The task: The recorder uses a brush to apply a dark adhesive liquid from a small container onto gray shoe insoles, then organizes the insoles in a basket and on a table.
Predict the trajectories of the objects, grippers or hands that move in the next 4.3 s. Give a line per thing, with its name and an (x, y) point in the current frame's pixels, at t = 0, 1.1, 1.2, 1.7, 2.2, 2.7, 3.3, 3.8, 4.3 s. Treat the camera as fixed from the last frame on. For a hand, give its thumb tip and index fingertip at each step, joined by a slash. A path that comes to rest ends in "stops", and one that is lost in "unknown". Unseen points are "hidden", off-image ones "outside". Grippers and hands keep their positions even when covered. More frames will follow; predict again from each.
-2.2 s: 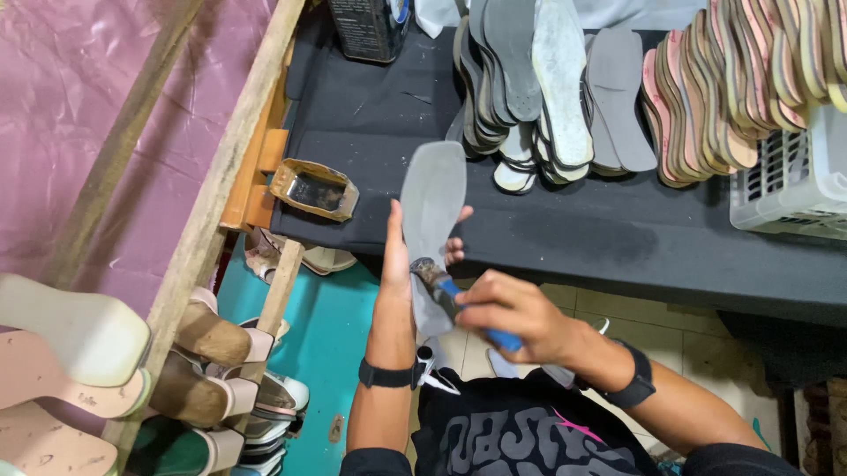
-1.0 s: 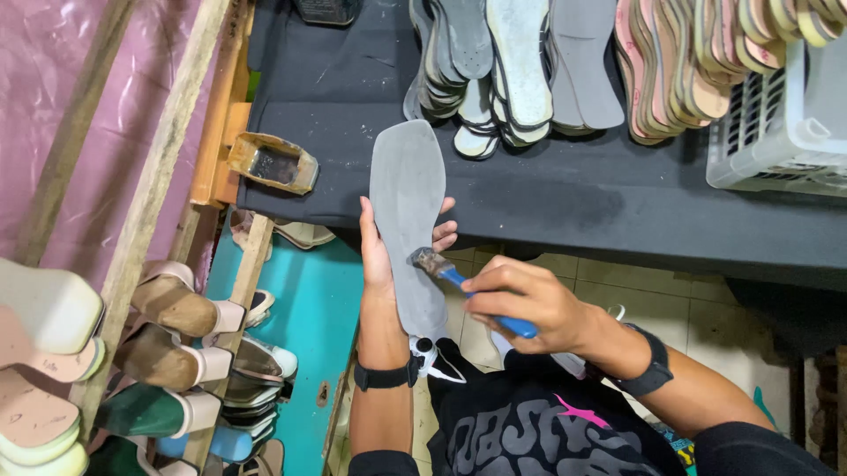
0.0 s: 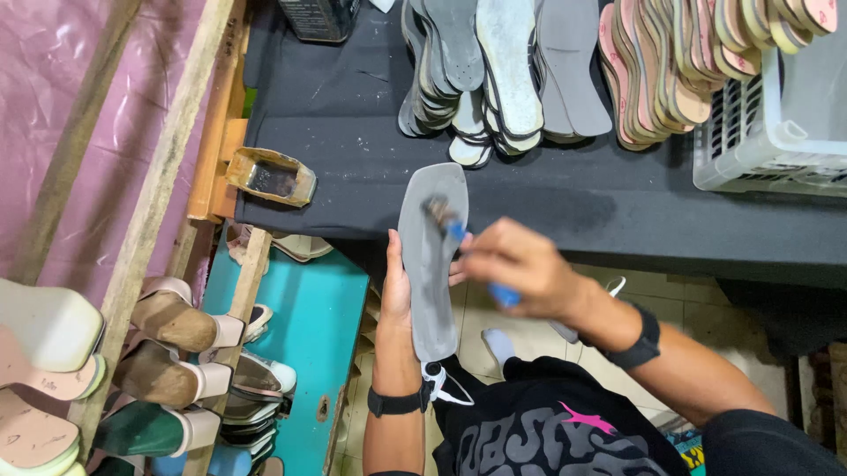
gray shoe insole: (429, 262) (434, 279) (437, 280) (430, 289) (423, 289) (429, 277) (402, 272) (345, 266) (292, 276)
blue-handled glue brush: (468, 249) (485, 249) (490, 228) (483, 291) (498, 281) (491, 280) (442, 273) (367, 276) (290, 173)
left hand: (386, 233)/(448, 220) (395, 248)/(450, 242) (397, 249)/(453, 244) (389, 256)/(447, 250) (379, 258)/(431, 256) (388, 247)/(435, 243) (359, 243)/(408, 236) (298, 244)/(348, 229) (247, 259)/(296, 246)
right hand: (472, 279)/(466, 264) (482, 256)/(478, 249) (486, 243)/(484, 233) (486, 297)/(482, 290) (494, 295)/(493, 285) (490, 294)/(489, 284) (443, 293)/(438, 281) (372, 288)/(367, 281) (297, 178)/(291, 172)

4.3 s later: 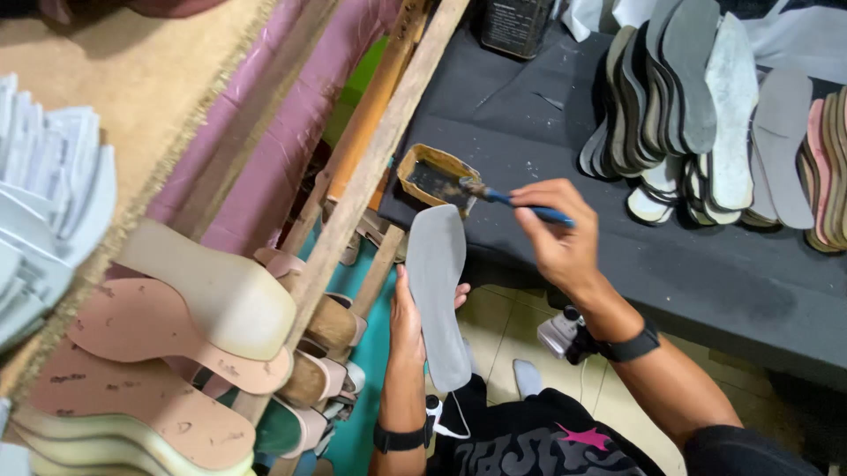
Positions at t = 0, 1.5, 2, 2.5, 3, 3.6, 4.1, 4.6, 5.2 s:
gray shoe insole: (435, 295) outside outside outside outside hidden hidden hidden hidden
left hand: (398, 266)/(439, 262) outside outside outside outside outside outside outside outside
right hand: (521, 210)/(519, 202) outside outside outside outside outside outside outside outside

